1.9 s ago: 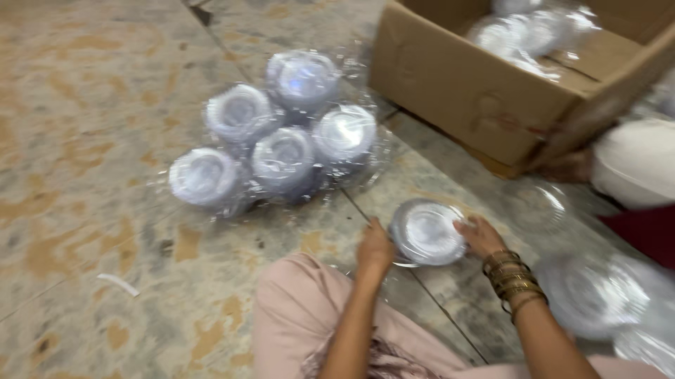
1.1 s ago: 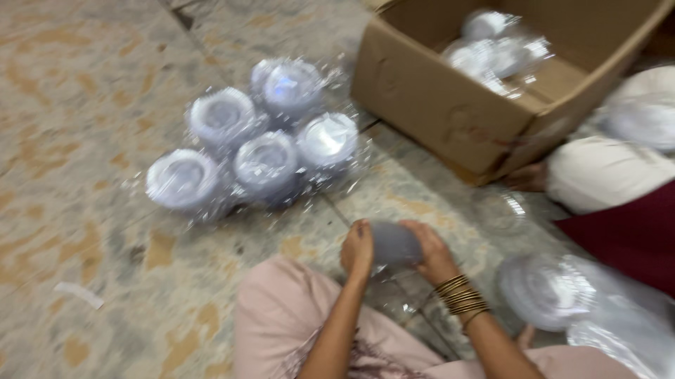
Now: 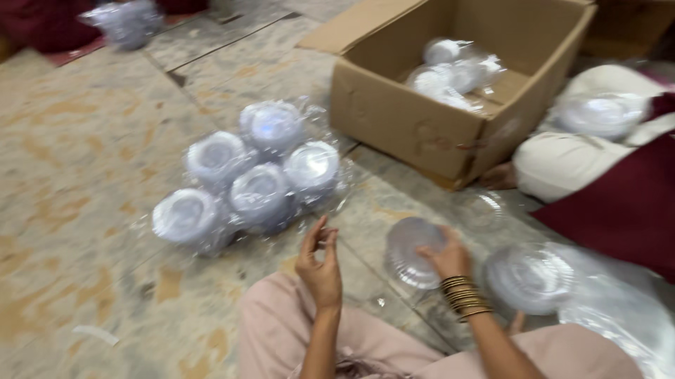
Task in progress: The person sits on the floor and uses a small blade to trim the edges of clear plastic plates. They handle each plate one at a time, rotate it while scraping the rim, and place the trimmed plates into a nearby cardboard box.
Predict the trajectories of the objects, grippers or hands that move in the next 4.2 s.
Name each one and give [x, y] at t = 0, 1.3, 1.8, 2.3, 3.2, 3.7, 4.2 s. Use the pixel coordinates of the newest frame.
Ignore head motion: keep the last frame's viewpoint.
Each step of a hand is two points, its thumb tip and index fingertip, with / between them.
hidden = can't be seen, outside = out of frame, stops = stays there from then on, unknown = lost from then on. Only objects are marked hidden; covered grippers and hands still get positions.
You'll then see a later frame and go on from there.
stack of clear plastic plates: [416, 253] [416, 273] [406, 294] [391, 296] [420, 269] [431, 252] [413, 299]
clear plastic bag: [364, 268] [372, 262] hidden hidden [342, 252] [364, 247] [362, 266]
left hand: [333, 234]/[324, 219] [369, 233]/[380, 239] [390, 254]/[389, 250] [379, 265]/[389, 259] [373, 247]/[363, 265] [370, 237]/[367, 240] [390, 256]/[375, 262]
right hand: [416, 247]/[439, 223] [427, 265]/[419, 250] [418, 283]/[406, 261] [405, 289]/[390, 258] [432, 261]/[425, 240] [448, 250]/[435, 238] [422, 284]/[414, 264]

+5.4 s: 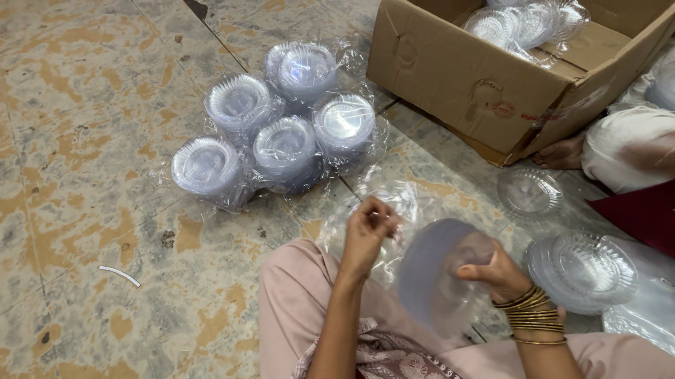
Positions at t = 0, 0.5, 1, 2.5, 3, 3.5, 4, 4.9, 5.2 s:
stack of clear plastic plates: [445, 276] [460, 264] [446, 327] [445, 262] [468, 238] [458, 248] [455, 251] [473, 231] [474, 233]
clear plastic bag: [385, 221] [385, 213] [394, 231] [421, 210] [443, 208] [424, 200] [421, 207] [454, 204] [463, 210]
left hand: [394, 219]/[385, 220] [380, 228]/[399, 211] [407, 257]/[432, 217] [387, 230]/[381, 223] [418, 239]/[414, 236] [408, 227]/[411, 220] [417, 222]/[414, 220] [430, 241]/[427, 239] [427, 245]/[426, 241]
right hand: [463, 271]/[456, 245] [472, 259]/[466, 235] [452, 322]/[428, 247] [458, 251]/[468, 219] [482, 230]/[487, 210] [471, 238]/[484, 217] [465, 243]/[483, 220] [487, 226]/[495, 211] [488, 229]/[496, 217]

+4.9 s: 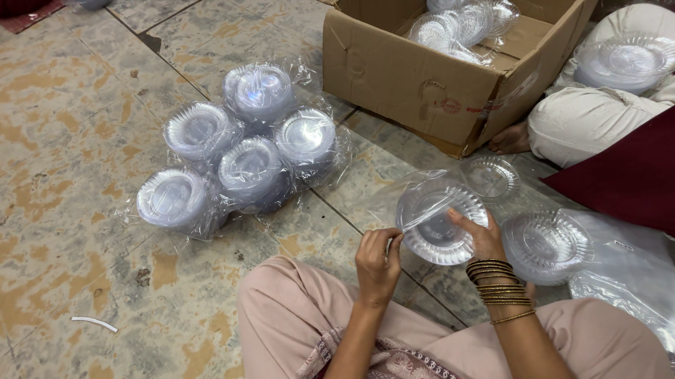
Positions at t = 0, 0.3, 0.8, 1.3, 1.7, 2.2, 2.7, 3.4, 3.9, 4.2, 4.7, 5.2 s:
stack of clear plastic plates: [442, 221] [443, 222] [442, 220] [449, 221] [442, 227] [433, 236] [410, 244] [401, 257] [393, 232] [394, 233] [403, 239] [405, 240]
clear plastic bag: [417, 198] [426, 202] [434, 206] [430, 211] [432, 221] [422, 237] [408, 244] [399, 269] [393, 256] [394, 255] [401, 260] [412, 248]
left hand: [400, 236]/[397, 234] [399, 240]/[397, 236] [402, 239]/[399, 231] [413, 246]/[410, 247] [417, 255]/[413, 257] [419, 255]/[406, 259] [413, 246]/[411, 250] [377, 234]/[377, 216] [360, 218]/[363, 200] [358, 219]/[364, 197] [374, 231]/[370, 200] [384, 221]/[388, 201]
right hand: [452, 214]/[459, 199] [454, 217]/[461, 205] [453, 215]/[456, 204] [460, 215]/[465, 205] [450, 221]/[457, 212] [433, 231]/[460, 205] [416, 241]/[427, 209] [451, 212]/[430, 215] [435, 227]/[435, 219] [440, 225]/[440, 226] [455, 218]/[451, 211] [447, 204]/[443, 200]

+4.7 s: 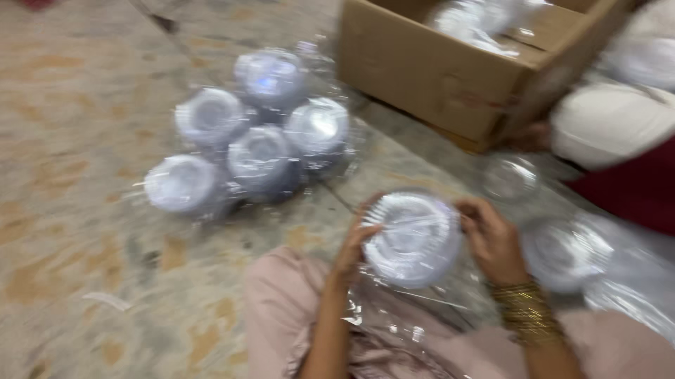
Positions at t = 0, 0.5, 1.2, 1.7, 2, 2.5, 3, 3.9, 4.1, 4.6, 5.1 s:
stack of clear plastic plates: [411, 237] [410, 241] [424, 288] [460, 296] [460, 296] [432, 254] [432, 260] [445, 288] [432, 280] [406, 268] [366, 167]
clear plastic bag: [408, 258] [416, 249] [425, 300] [460, 301] [460, 298] [434, 250] [432, 255] [444, 282] [433, 275] [403, 266] [369, 164]
left hand: [382, 228]/[379, 195] [393, 217]/[398, 196] [407, 249]/[422, 240] [413, 286]/[420, 272] [410, 288]/[416, 284] [404, 236]/[404, 237] [397, 243]/[401, 244] [444, 254]/[443, 234] [425, 226]/[427, 235] [420, 218]/[418, 220] [249, 210]/[245, 207]
right hand: [467, 218]/[463, 210] [459, 202]/[455, 198] [447, 242]/[442, 244] [466, 241]/[462, 260] [472, 258]/[471, 263] [488, 255]/[486, 253] [472, 251]/[457, 244] [456, 270]/[460, 278] [467, 250]/[468, 254] [427, 257]/[438, 238] [394, 163]/[398, 162]

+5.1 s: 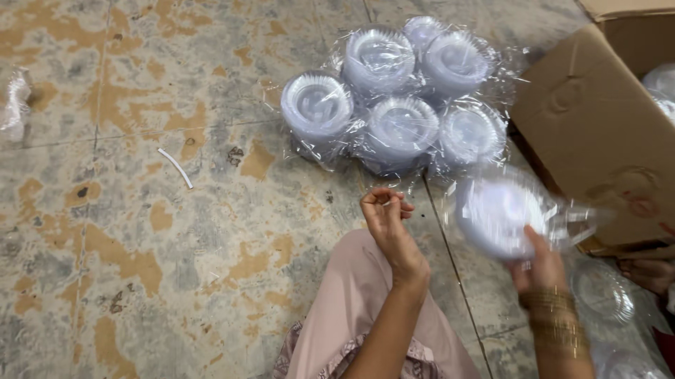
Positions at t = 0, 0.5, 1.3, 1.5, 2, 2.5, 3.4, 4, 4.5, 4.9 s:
stack of clear plastic plates: [502, 216] [411, 118] stops
clear plastic bag: [508, 216] [411, 121] stops
stack of clear plastic plates: [622, 364] [622, 364] outside [571, 364] [472, 301] [521, 293] [524, 299] [524, 302] [532, 300] [521, 293]
single clear plastic plate: hidden hidden hidden hidden hidden hidden hidden [531, 302] [557, 289] [547, 286]
left hand: [396, 198]/[392, 191] [397, 200]/[389, 192] [528, 323]/[513, 313] [519, 323]/[497, 315] [453, 254]/[442, 261] [484, 262]/[491, 261] [491, 264]/[493, 254] [488, 263]/[486, 251] [502, 272]/[490, 254] [489, 268]/[483, 254]
right hand: [529, 228]/[521, 225] [445, 202]/[446, 189] outside [584, 373]/[599, 368] [503, 309]/[510, 301] [558, 302]/[573, 281] [575, 316]/[591, 311] [575, 321]/[581, 306] [604, 316]/[619, 293] [589, 316]/[614, 299]

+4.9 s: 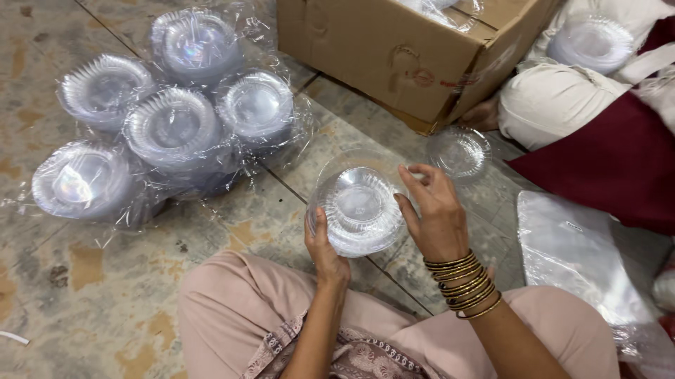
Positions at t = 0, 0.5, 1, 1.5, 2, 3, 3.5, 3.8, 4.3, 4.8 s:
stack of clear plastic plates: [358, 211] [349, 208] [318, 203] [319, 203] [350, 208] [349, 213] [343, 211] [324, 206] [337, 207] [355, 211]
single clear plastic plate: [362, 195] [454, 113] [459, 113] [434, 155] hidden hidden [384, 210] [384, 210] [384, 210] hidden
single clear plastic plate: hidden hidden hidden hidden hidden [473, 105] [464, 110] [452, 125] [386, 207] hidden
left hand: [319, 210]/[321, 197] [306, 208]/[312, 196] [271, 209]/[279, 195] [270, 208]/[278, 194] [300, 202]/[309, 191] [305, 205]/[312, 197] [299, 205]/[307, 196] [279, 208]/[287, 198] [291, 205]/[298, 195] [306, 207]/[313, 198]
right hand: [400, 197]/[404, 171] [462, 164]/[480, 143] [473, 158]/[488, 139] [452, 168]/[445, 165] [414, 175]/[412, 174] [479, 148]/[495, 140] [478, 150]/[493, 133] [477, 150]/[475, 139] [410, 181]/[414, 178] [414, 178]/[417, 174]

